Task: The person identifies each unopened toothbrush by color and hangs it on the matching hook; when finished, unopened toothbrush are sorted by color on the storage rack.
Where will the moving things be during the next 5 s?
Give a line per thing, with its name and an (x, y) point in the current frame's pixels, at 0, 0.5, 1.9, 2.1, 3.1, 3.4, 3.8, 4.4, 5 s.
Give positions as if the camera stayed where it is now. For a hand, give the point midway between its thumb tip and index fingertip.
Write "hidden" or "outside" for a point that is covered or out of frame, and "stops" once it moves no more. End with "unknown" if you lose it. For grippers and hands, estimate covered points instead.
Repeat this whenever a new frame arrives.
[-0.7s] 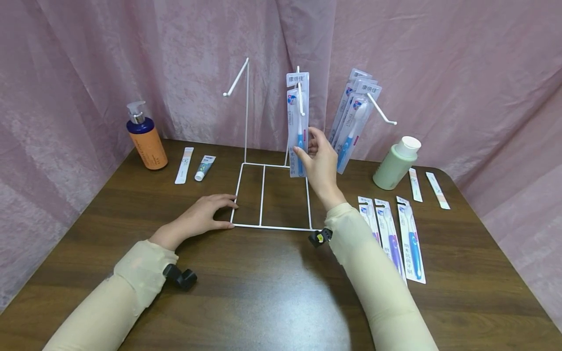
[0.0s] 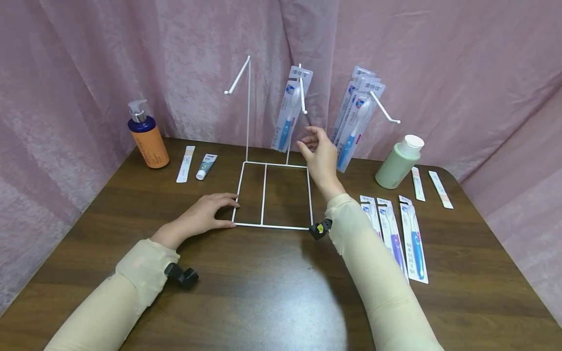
right hand: (299, 136) (301, 134) (332, 160) (341, 167) (393, 202) (402, 210) (408, 219) (409, 229) (409, 233)

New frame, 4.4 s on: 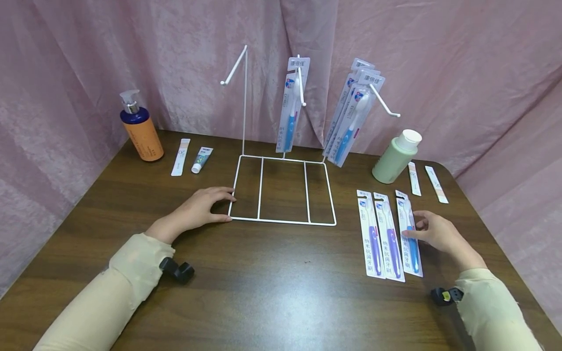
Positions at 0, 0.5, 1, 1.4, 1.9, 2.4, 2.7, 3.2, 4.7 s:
packaged blue toothbrush: (408, 232) (411, 233) (415, 233) (422, 226) (425, 208) (421, 191) (415, 179) (385, 165) (306, 145)
right hand: (405, 224) (405, 228) (412, 227) (418, 220) (425, 204) (421, 193) (414, 188) (386, 176) (309, 150)

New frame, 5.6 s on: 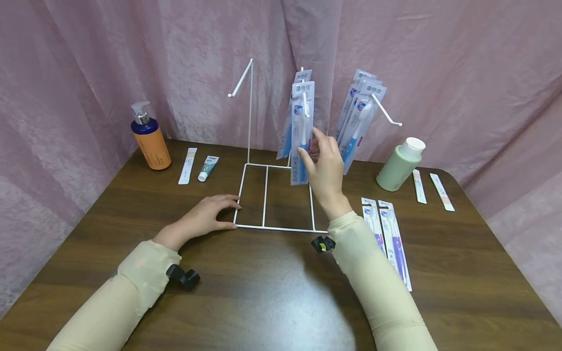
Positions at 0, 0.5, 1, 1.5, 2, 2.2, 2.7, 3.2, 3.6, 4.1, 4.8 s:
packaged blue toothbrush: (301, 134) (299, 125) (297, 122) stops
right hand: (303, 138) (300, 129) (297, 128) (299, 126) (307, 131) (311, 136) (325, 154) (350, 171) (370, 182) (387, 198) (389, 221)

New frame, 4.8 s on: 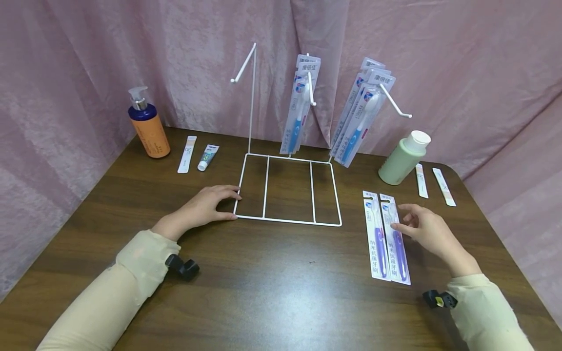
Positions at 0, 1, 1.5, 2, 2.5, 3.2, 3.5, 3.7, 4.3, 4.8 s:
packaged purple toothbrush: (395, 238) (397, 238) (400, 239) (401, 239) (405, 241) (415, 224) (411, 215) (406, 210) (382, 188) (355, 160)
right hand: (391, 216) (392, 226) (395, 227) (395, 226) (399, 225) (413, 208) (410, 201) (406, 198) (382, 178) (359, 155)

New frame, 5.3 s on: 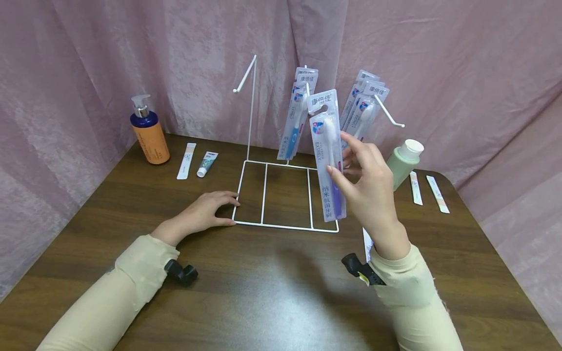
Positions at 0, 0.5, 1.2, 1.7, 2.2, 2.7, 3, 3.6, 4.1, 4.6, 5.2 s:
packaged purple toothbrush: (328, 156) (315, 158) (307, 141) (303, 133) (301, 126) (300, 125) (297, 122) stops
right hand: (332, 152) (319, 151) (308, 138) (305, 130) (303, 124) (303, 124) (307, 124) (323, 138) (336, 153) (352, 175) (366, 202)

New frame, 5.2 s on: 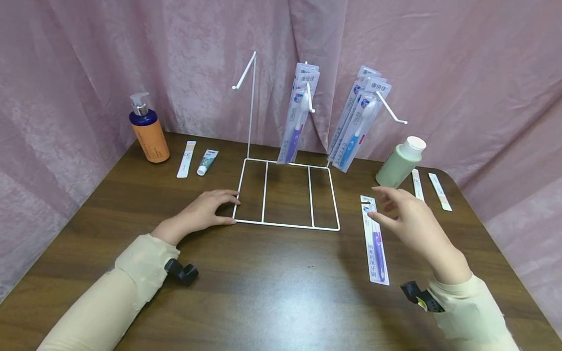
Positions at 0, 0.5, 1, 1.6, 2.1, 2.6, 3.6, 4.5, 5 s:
packaged purple toothbrush: (374, 240) (374, 240) (376, 238) (377, 238) (381, 239) (384, 238) (384, 236) (390, 234) (399, 218)
right hand: (367, 200) (375, 219) (374, 231) (370, 242) (375, 239) (380, 238) (382, 243) (389, 236) (399, 223)

